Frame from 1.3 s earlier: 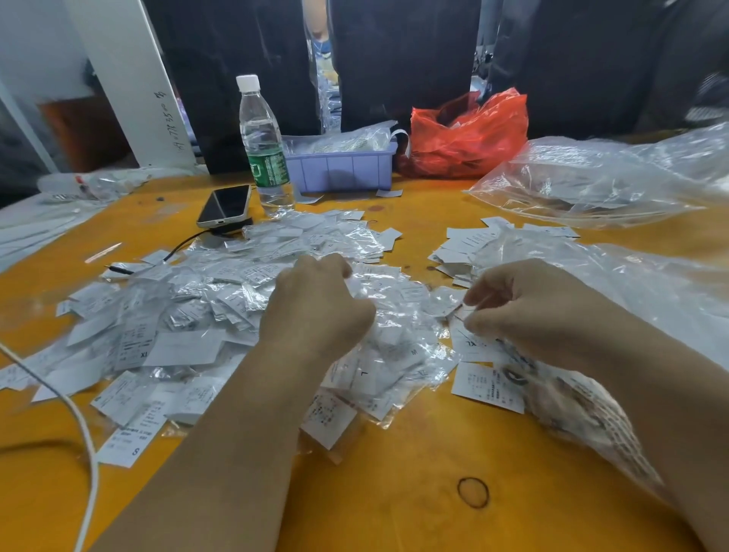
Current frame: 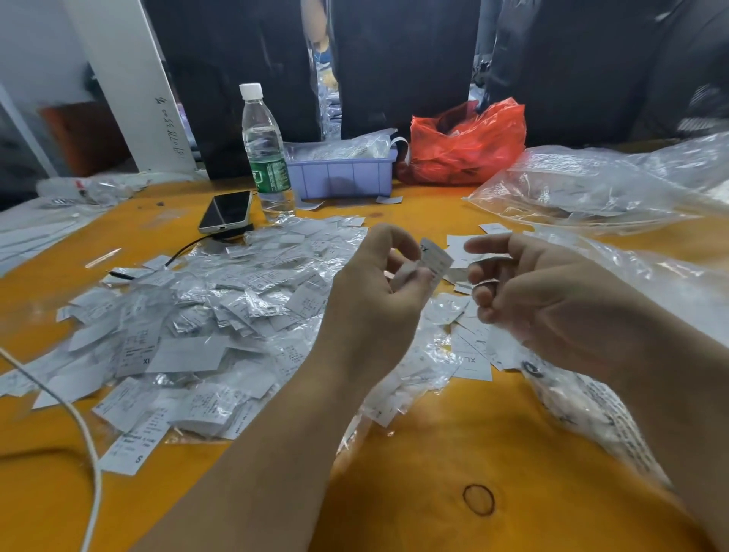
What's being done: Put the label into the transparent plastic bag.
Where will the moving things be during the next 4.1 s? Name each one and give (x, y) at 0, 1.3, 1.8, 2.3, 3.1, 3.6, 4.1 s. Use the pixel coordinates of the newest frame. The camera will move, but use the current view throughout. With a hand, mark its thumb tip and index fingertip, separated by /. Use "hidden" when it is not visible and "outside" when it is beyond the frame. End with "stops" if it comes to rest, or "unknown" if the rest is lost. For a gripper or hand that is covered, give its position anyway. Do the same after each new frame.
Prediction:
white XL size label: (426, 262) hidden hidden (434, 302) (435, 274) (447, 298) (455, 312)
small transparent plastic bag: (408, 277) (464, 267) (474, 257) (455, 284) (503, 257) (492, 269) (478, 284)
left hand: (429, 268)/(426, 263) (457, 252)/(459, 283) (488, 276)/(469, 282) (450, 277)/(449, 292) (448, 291)/(444, 241) (438, 291)/(438, 319) (444, 300)/(439, 329)
right hand: (491, 321)/(455, 256) (450, 296)/(482, 301) (461, 277)/(507, 293) (461, 283)/(473, 285) (490, 254)/(507, 261) (489, 259)/(492, 273) (476, 284)/(497, 290)

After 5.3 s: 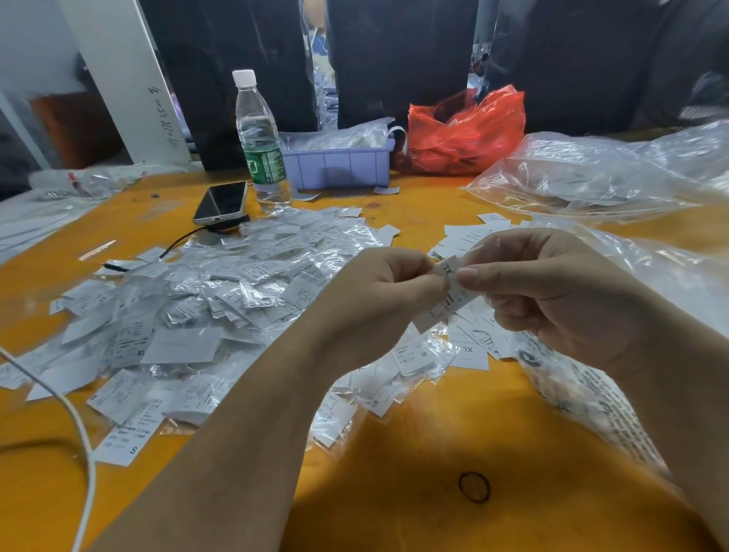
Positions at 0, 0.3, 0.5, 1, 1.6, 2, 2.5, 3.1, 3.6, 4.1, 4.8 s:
white XL size label: (442, 296) (449, 291) (456, 303) (469, 270) (464, 263) (443, 263) (458, 255) (420, 291) hidden hidden hidden
small transparent plastic bag: (465, 282) (464, 283) (461, 296) (466, 270) (461, 260) (440, 263) (455, 255) (417, 291) hidden hidden hidden
left hand: (450, 280)/(449, 305) (456, 281)/(447, 252) (466, 293)/(457, 248) (449, 280)/(440, 247) (446, 259)/(446, 267) (421, 266)/(431, 269) (425, 265)/(430, 263) (400, 280)/(399, 276) (371, 298)/(375, 275) (384, 303)/(390, 296) (343, 319)/(357, 305)
right hand: (461, 297)/(460, 288) (470, 284)/(456, 283) (457, 306)/(453, 294) (457, 278)/(441, 276) (463, 286)/(458, 276) (456, 269)/(457, 269) (463, 273)/(447, 264) (432, 291)/(438, 264) (434, 299)/(435, 300) (405, 333)/(391, 310) (382, 355)/(370, 333)

